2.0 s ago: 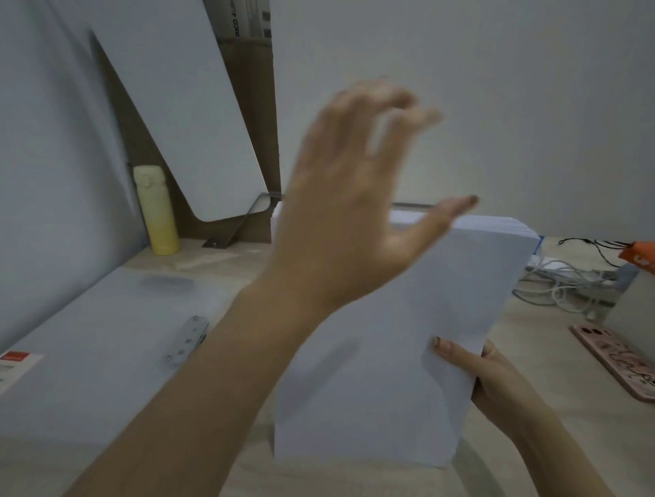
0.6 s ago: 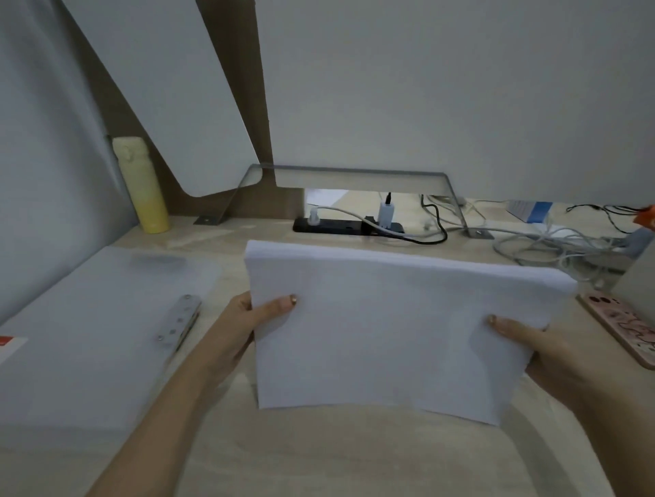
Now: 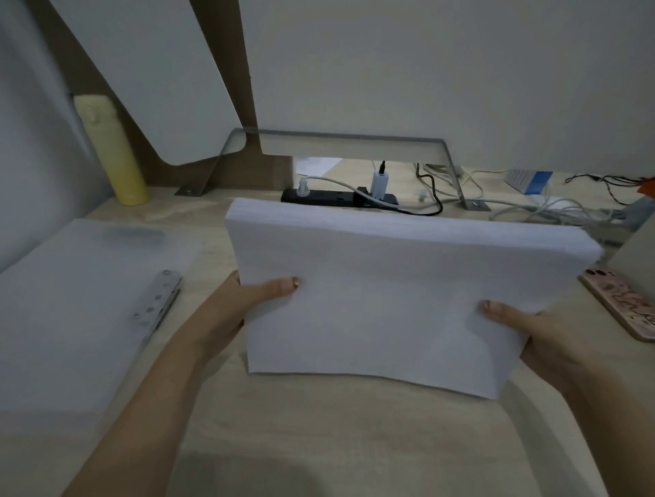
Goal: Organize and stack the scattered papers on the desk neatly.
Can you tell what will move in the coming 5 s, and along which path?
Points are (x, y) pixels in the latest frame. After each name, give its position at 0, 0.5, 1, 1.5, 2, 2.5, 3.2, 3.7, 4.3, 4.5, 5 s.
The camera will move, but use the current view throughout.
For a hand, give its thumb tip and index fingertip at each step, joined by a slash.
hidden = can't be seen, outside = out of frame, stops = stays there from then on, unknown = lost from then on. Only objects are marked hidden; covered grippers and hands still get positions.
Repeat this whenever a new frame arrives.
thick stack of white paper: (391, 299) (400, 316) (371, 315) hidden hidden hidden (594, 315) (594, 312) (587, 323) (586, 327) (535, 359)
left hand: (298, 300)/(305, 263) (283, 260)/(303, 284) (291, 272)/(293, 270) (309, 217)/(307, 183) (323, 264)/(316, 236) (375, 249)/(376, 236) (470, 302)/(457, 299) (488, 308)/(473, 289) (492, 321)/(470, 288) (494, 324)/(468, 292) (434, 298)/(426, 270)
right hand: (487, 309)/(472, 280) (473, 299)/(458, 293) (411, 348)/(403, 317) (493, 287)/(465, 257) (466, 283)/(469, 272) (553, 273)/(537, 254) (562, 309)/(569, 312) (571, 310)/(597, 300) (574, 322)/(585, 328) (577, 325)/(585, 322) (527, 298)/(524, 283)

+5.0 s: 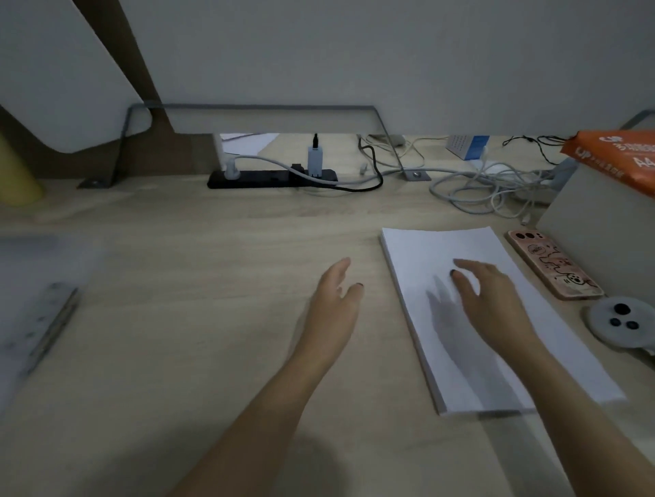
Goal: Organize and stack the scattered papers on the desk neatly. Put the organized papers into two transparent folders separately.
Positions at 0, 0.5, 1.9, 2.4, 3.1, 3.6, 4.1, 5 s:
transparent folder with metal clips: (36, 302) (36, 302) (332, 305) (233, 296) (245, 318) (236, 329) (225, 326) (214, 328)
left hand: (358, 283)/(351, 253) outside (240, 345)/(220, 308) (28, 216)/(156, 242) outside outside (9, 279)/(20, 281) (248, 270)/(243, 243)
right hand: (452, 271)/(451, 255) (104, 348)/(87, 345) (385, 340)/(379, 313) (141, 286)/(123, 249) (205, 342)/(215, 300) (205, 343)/(212, 303) (198, 341)/(212, 305) (274, 262)/(286, 235)

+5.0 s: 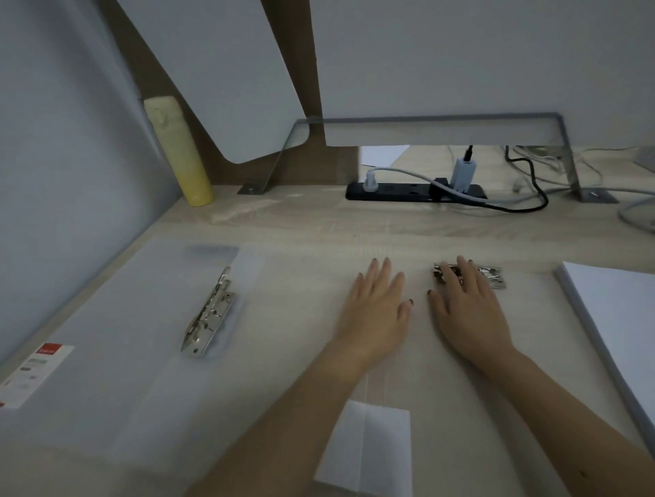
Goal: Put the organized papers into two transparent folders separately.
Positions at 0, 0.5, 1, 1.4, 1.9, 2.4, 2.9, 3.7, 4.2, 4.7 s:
thick stack of white paper: (624, 328) (624, 328) (624, 328) (624, 328) (624, 328) (624, 328) outside outside outside outside
left hand: (407, 294)/(398, 263) (419, 303)/(400, 265) (419, 304)/(399, 267) (415, 301)/(399, 267) (652, 366)/(619, 331) (628, 335)/(617, 337) (640, 346)/(645, 348) (637, 388)/(646, 355) outside (654, 356)/(636, 327)
right hand: (432, 288)/(443, 258) (433, 281)/(433, 264) (507, 250)/(502, 240) (654, 293)/(631, 285) outside outside outside outside/(649, 363) outside outside

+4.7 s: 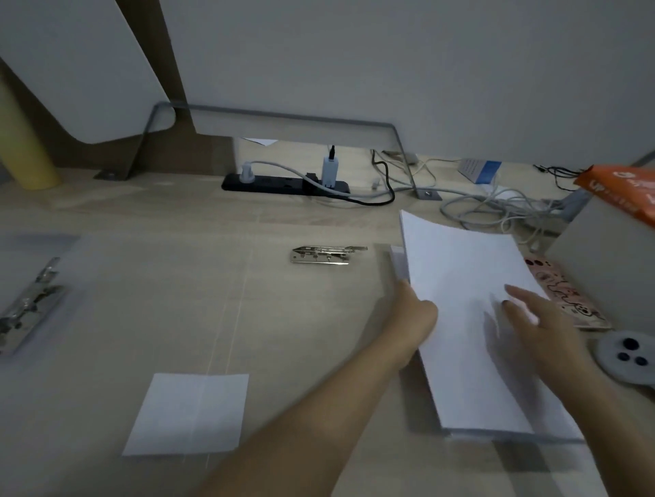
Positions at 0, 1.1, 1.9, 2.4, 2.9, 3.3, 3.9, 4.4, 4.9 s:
thin batch of white sheets: (481, 313) (313, 361) (321, 346) stops
left hand: (423, 304)/(421, 286) (235, 327)/(234, 343) (237, 304)/(236, 314) (234, 306)/(232, 315) (238, 306)/(232, 310) (254, 319)/(263, 297) (275, 321)/(265, 290) (275, 318)/(265, 312) (275, 316)/(263, 303)
right hand: (501, 303)/(499, 286) (383, 328)/(383, 341) (394, 316)/(391, 328) (390, 317)/(391, 331) (392, 314)/(390, 320) (398, 338)/(389, 324) (351, 251)/(350, 225) (325, 254)/(303, 228) (310, 270)/(294, 242)

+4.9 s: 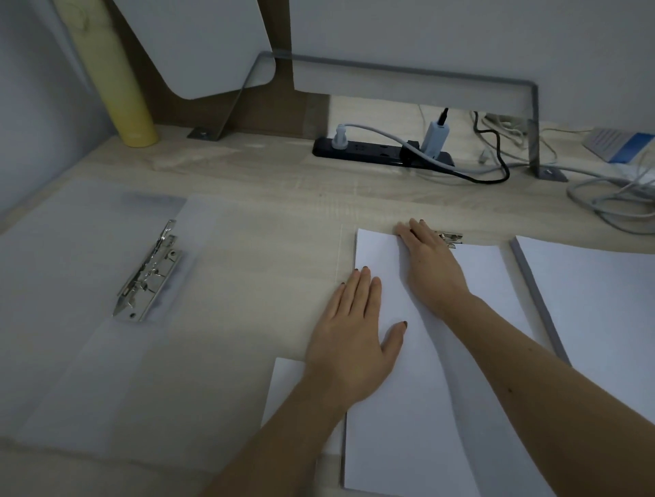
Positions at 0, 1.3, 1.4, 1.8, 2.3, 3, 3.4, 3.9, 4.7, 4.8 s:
thick stack of white paper: (604, 318) outside outside outside outside outside stops
thin batch of white sheets: hidden hidden hidden hidden hidden outside outside outside (300, 285) (273, 293)
left hand: (398, 309)/(370, 289) (586, 305)/(559, 308) (593, 309)/(564, 310) (585, 319)/(581, 316) (582, 350)/(585, 323) (602, 339)/(577, 298) (595, 345)/(584, 352) (597, 337)/(583, 314) (194, 253)/(210, 249) (121, 239)/(137, 225)
right hand: (422, 256)/(403, 222) (626, 341)/(601, 325) (626, 339)/(604, 325) (608, 331)/(600, 328) (605, 333)/(589, 324) (624, 344)/(635, 380) (631, 337)/(591, 337) outside (376, 279)/(358, 271) (341, 288)/(328, 279)

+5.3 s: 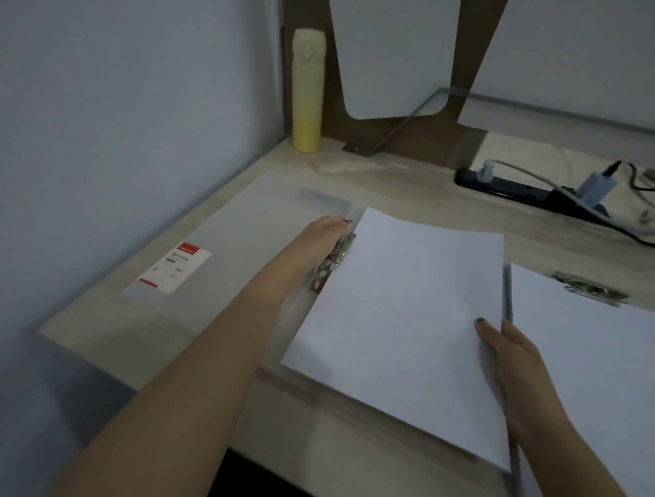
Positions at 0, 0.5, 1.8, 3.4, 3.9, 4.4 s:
transparent folder with metal clips: (501, 374) (499, 375) (498, 372) (494, 379) (614, 344) outside
thin batch of white sheets: (414, 323) (410, 323) (407, 320) (396, 326) (627, 332) outside
left hand: (349, 222)/(352, 224) (331, 231)/(348, 234) (332, 234)/(322, 264) (317, 275)/(326, 268) (615, 218)/(640, 201) (583, 361)/(531, 304)
right hand: (475, 320)/(462, 312) (465, 323)/(452, 323) (468, 325)/(454, 321) (462, 344)/(456, 341) unknown

